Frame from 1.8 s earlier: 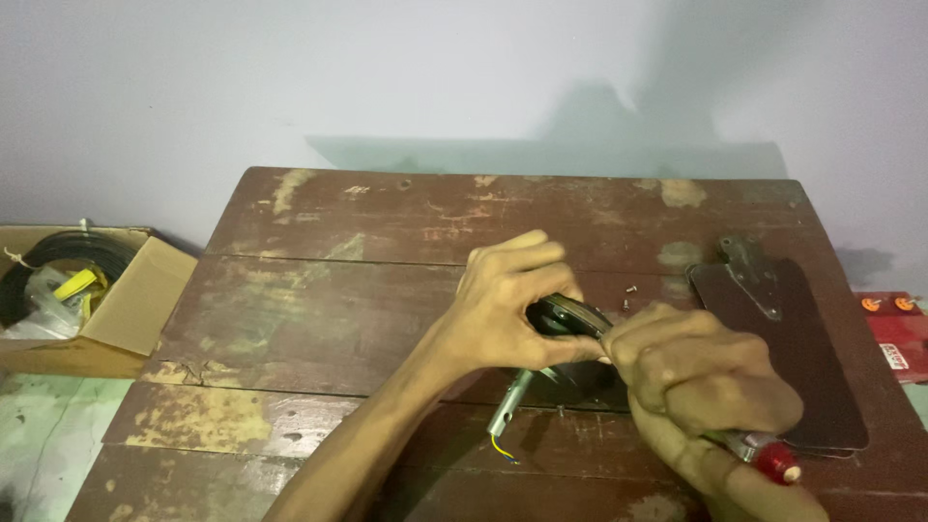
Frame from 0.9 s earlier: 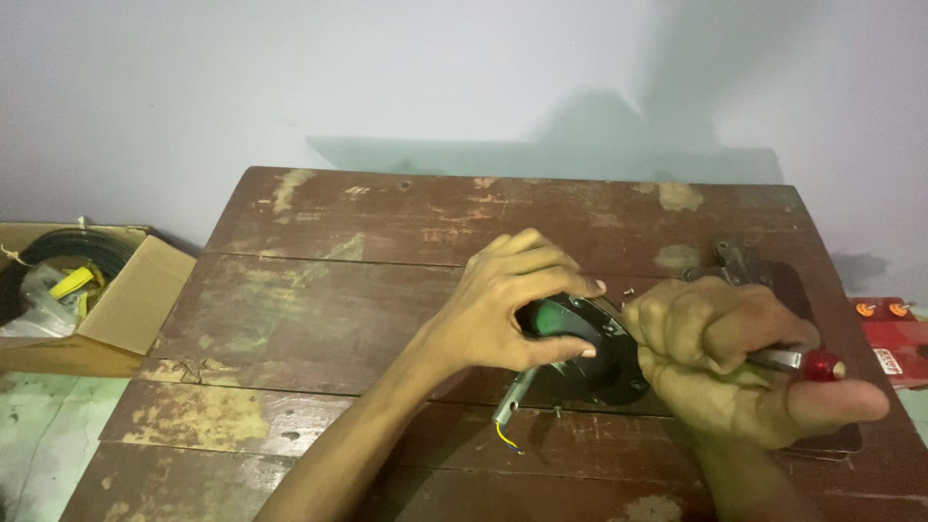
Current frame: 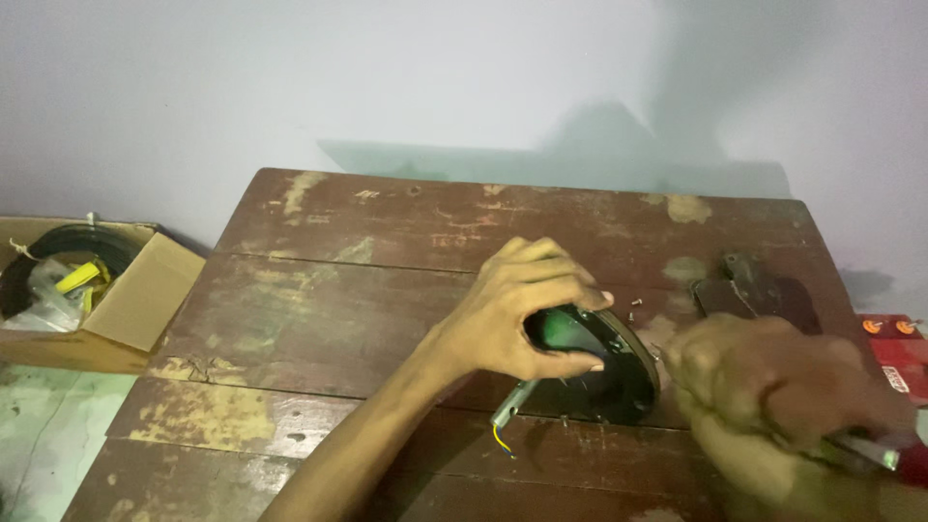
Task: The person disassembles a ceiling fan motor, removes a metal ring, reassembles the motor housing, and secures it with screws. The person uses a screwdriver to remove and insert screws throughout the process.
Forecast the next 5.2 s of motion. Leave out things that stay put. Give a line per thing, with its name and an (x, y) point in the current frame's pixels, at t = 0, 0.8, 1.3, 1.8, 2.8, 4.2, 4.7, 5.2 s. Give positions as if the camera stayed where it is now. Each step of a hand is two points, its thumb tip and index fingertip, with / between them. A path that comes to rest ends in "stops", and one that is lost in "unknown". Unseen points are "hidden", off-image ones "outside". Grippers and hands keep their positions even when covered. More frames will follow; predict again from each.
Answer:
tester screwdriver with red cap: (798, 421) (718, 333) (680, 299) (676, 320) (687, 318) (686, 291) (682, 289) (679, 296)
dark motor housing half with stator and shaft: (586, 360) (590, 364) (588, 366) (577, 367) (534, 378) (485, 332) (465, 339) (468, 329)
silver motor cover with bearing: (621, 347) (622, 348) (626, 348) (616, 343) (605, 340) (605, 326) (601, 328) (598, 334)
metal rotor ring: hidden hidden hidden (607, 344) (599, 339) (602, 324) (599, 326) (594, 330)
left hand: (596, 369)/(599, 308) (595, 374)/(603, 316) (588, 375)/(600, 310) (566, 378)/(583, 335) (501, 379)/(508, 352) (453, 282)/(480, 250) (413, 295)/(455, 250) (454, 266)/(473, 253)
right hand: (893, 425)/(756, 403) (861, 357)/(722, 359) (638, 295)/(650, 304) (624, 336)/(641, 309) (650, 328)/(669, 299) (677, 303)/(684, 300) (682, 315)/(693, 315) (674, 316)/(689, 324)

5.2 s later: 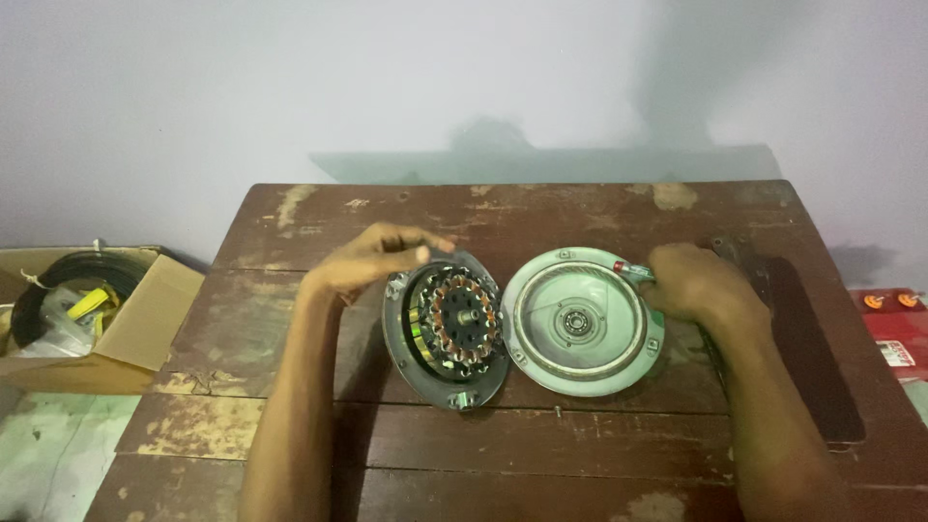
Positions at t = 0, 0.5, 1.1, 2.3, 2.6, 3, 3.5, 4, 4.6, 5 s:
tester screwdriver with red cap: (657, 278) (617, 313) (550, 460) stops
metal rotor ring: (579, 319) (580, 319) (585, 316) (585, 308) (583, 292) (576, 299) (574, 292) (562, 287) (567, 288) (571, 290)
left hand: (432, 264)/(452, 251) (505, 315)/(507, 269) (524, 342)/(537, 317) (518, 341)/(537, 306) (518, 343)/(548, 289) (518, 313)/(548, 284) (542, 265)/(545, 234) (546, 266)/(552, 262) (559, 301)/(563, 274) (558, 322)/(563, 287)
right hand: (655, 299)/(670, 306) (607, 330)/(599, 309) (552, 392)/(541, 364) (566, 359)/(576, 339) (573, 343)/(574, 319) (571, 335)/(581, 317) (601, 269)/(591, 278) (614, 263)/(594, 277) (591, 300)/(582, 297) (598, 311)/(583, 289)

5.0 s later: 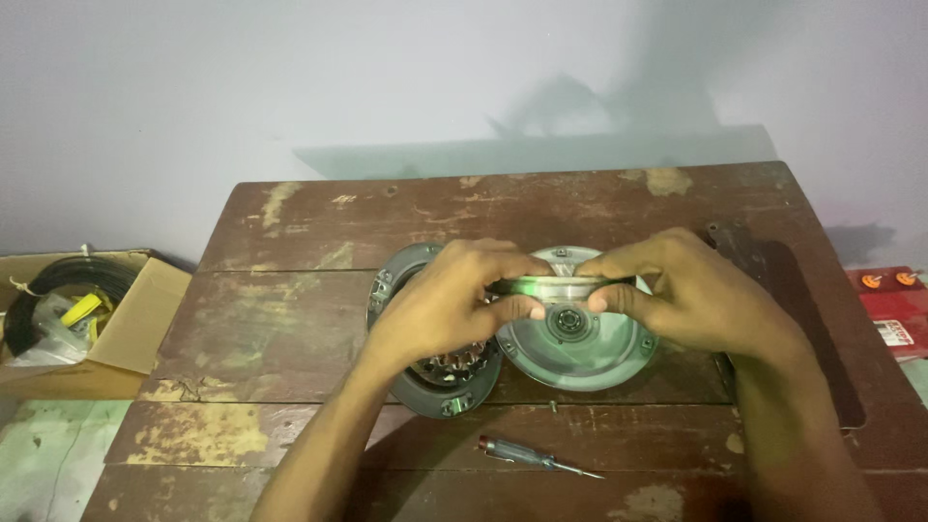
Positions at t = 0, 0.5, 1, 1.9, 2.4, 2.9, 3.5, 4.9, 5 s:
metal rotor ring: (561, 286) (552, 279) (552, 283) (520, 235) (511, 264) (555, 283) (557, 284) (566, 307) (567, 310)
left hand: (546, 320)/(551, 284) (542, 331)/(550, 309) (535, 322)/(552, 308) (464, 207)/(452, 166) (499, 241)/(493, 190) (530, 274)/(545, 213) (529, 272)/(538, 248) (548, 348)/(557, 334) (547, 352)/(554, 339)
right hand: (588, 307)/(573, 285) (595, 316)/(573, 288) (580, 341)/(557, 310) (581, 302)/(544, 287) (582, 244)/(576, 205) (582, 231)/(569, 241) (567, 274)/(551, 260) (616, 361)/(608, 344) (614, 371)/(607, 349)

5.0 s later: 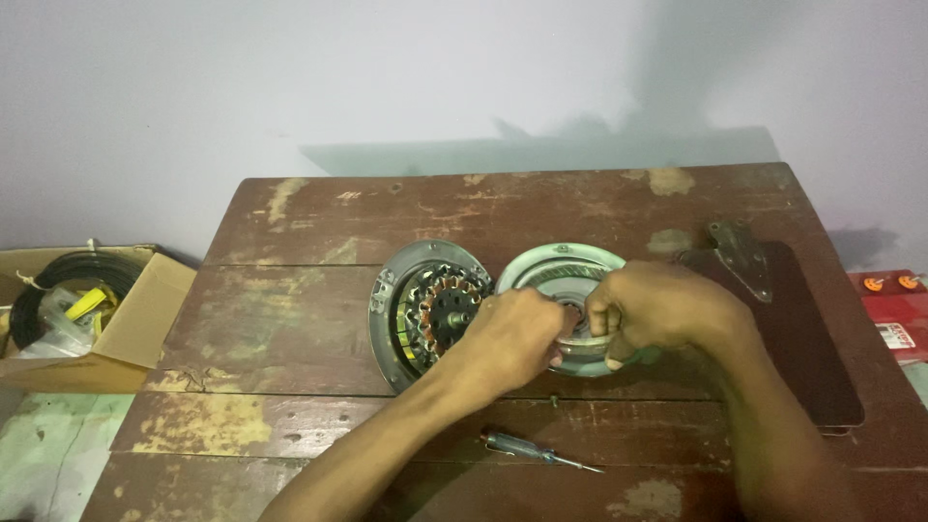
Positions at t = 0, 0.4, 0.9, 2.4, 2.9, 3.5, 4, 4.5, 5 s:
left hand: (550, 347)/(557, 335) (557, 350)/(561, 347) (531, 346)/(539, 341) (536, 355)/(542, 351) (534, 362)/(545, 358) (541, 353)/(548, 351) (535, 346)/(539, 346) stops
right hand: (617, 367)/(610, 345) (616, 374)/(607, 350) (594, 373)/(589, 347) (590, 287)/(577, 246) (599, 275)/(591, 255) (599, 274)/(591, 256) (598, 274)/(591, 258) (601, 267)/(594, 257) (600, 263)/(598, 256)

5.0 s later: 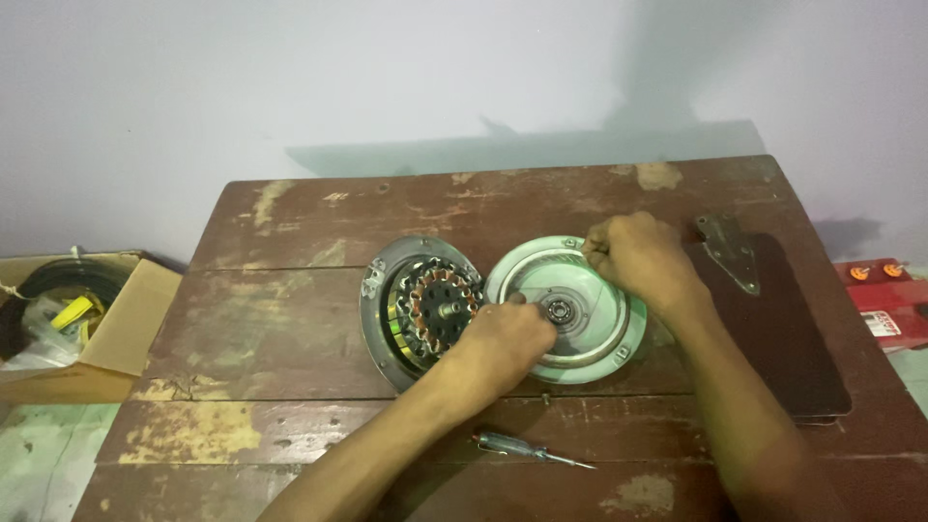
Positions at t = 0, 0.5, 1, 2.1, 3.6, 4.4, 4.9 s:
left hand: (522, 345)/(528, 345) (516, 343)/(530, 337) (506, 336)/(519, 330) (503, 344)/(519, 332) (511, 337)/(534, 321) (511, 353)/(527, 340) (518, 351)/(533, 332)
right hand: (592, 262)/(590, 255) (595, 268)/(593, 262) (601, 279)/(595, 268) (593, 291)/(593, 264) (586, 280)/(587, 254) (589, 288)/(587, 265) (598, 289)/(597, 277)

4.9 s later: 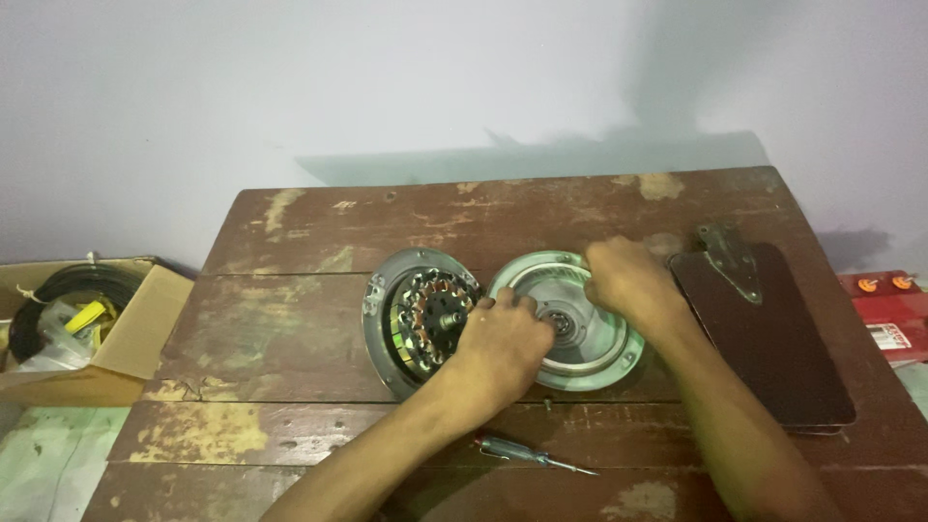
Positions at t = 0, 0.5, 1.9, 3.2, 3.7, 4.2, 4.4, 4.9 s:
left hand: (518, 354)/(532, 334) (542, 372)/(539, 358) (547, 365)/(544, 354) (540, 363)/(542, 362) (542, 363)/(543, 364) (540, 366)/(543, 364) (544, 368)/(544, 364) (548, 371)/(545, 363)
right hand: (597, 292)/(596, 280) (576, 286)/(579, 264) (604, 272)/(600, 256) (594, 275)/(602, 260) (596, 276)/(594, 254) (593, 278)/(599, 258) (595, 279)/(598, 263) (582, 277)/(589, 260)

